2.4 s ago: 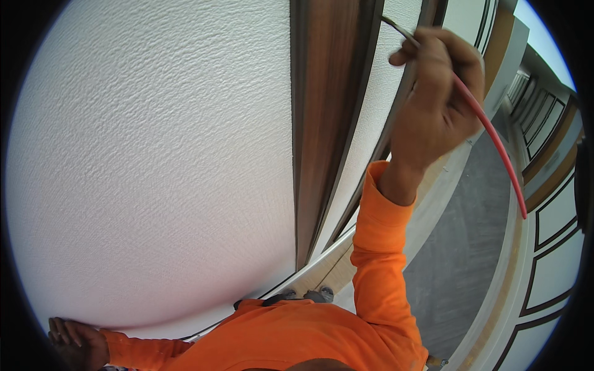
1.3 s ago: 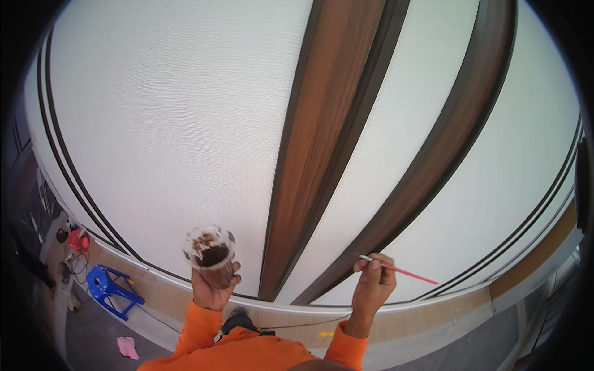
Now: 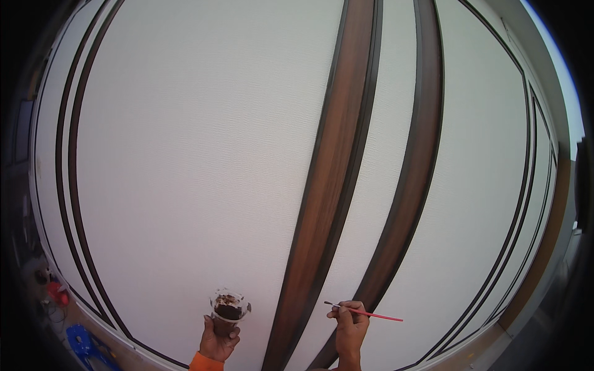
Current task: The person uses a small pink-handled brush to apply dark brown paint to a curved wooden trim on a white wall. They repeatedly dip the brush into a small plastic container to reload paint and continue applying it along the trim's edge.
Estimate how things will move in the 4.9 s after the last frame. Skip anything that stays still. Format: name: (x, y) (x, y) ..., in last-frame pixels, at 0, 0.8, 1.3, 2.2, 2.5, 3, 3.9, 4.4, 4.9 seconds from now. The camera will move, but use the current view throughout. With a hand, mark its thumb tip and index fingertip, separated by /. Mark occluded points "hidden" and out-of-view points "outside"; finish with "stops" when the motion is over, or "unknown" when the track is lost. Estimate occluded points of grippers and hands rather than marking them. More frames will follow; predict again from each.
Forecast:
small pink-handled paintbrush: (364, 313) (387, 311) (391, 247) (369, 157) (324, 196) (281, 253) (240, 302) (238, 300) (244, 281)
clear plastic cup of brown paint: (227, 313) (240, 317) (229, 343) (205, 313) (220, 306) (216, 303) (208, 317) (206, 313) (209, 310)
left hand: (204, 315)/(225, 310) (241, 342)/(251, 314) (254, 360)/(234, 337) (218, 328)/(208, 307) (231, 323)/(219, 299) (218, 322)/(214, 291) (215, 330)/(200, 290) stops
right hand: (343, 308)/(342, 306) (363, 306)/(360, 303) (375, 255)/(374, 254) (348, 158)/(346, 154) (301, 206)/(298, 203) (255, 269)/(250, 265) (217, 312)/(206, 303) (214, 306)/(206, 297) (222, 302)/(216, 291)

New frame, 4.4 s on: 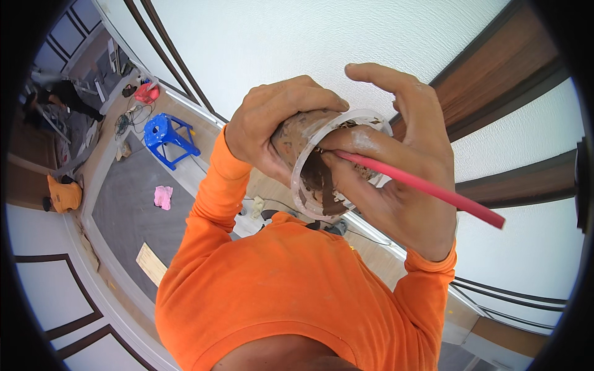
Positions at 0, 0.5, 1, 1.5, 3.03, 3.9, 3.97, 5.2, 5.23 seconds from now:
small pink-handled paintbrush: (404, 177) (434, 148) (424, 150) (479, 154) hidden hidden hidden (441, 210) (436, 205)
clear plastic cup of brown paint: (327, 160) (333, 150) (351, 141) (360, 131) (335, 90) (335, 94) (334, 93) (350, 166) (346, 170)
left hand: (323, 184)/(338, 102) (324, 182)/(339, 102) (342, 184)/(357, 104) (349, 173)/(362, 97) (342, 119)/(335, 71) (338, 124)/(333, 73) (339, 124)/(334, 73) (354, 193)/(352, 150) (350, 201)/(347, 162)
right hand: (350, 159)/(343, 141) (370, 159)/(370, 136) (367, 156)/(375, 129) (444, 148)/(448, 133) unknown

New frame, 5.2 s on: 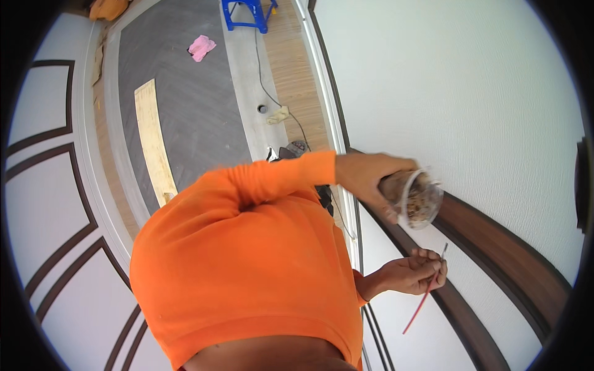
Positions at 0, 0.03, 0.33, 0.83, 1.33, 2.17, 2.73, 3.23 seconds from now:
small pink-handled paintbrush: (428, 289) (428, 282) (396, 213) (336, 158) (321, 132) (309, 112) (308, 114) (309, 119)
clear plastic cup of brown paint: (410, 196) (403, 193) (371, 219) (326, 168) (323, 125) (304, 120) (299, 123) (299, 124)
small round tin of dark paint: (262, 109) (262, 109) (262, 109) (262, 109) (262, 109) (261, 104) (272, 79) (302, 62)
left hand: (393, 223)/(423, 184) (383, 223)/(409, 185) (357, 238)/(380, 201) (327, 195)/(320, 151) (243, 107)/(233, 78) (263, 122)/(261, 107) (271, 89)/(274, 79) (303, 67)/(304, 57)
right hand: (443, 267)/(444, 262) (439, 256)/(439, 251) (386, 191)/(389, 179) (330, 153)/(315, 134) (330, 108)/(325, 88) (314, 110)/(311, 103) (309, 114)/(309, 110) (310, 120)/(311, 115)

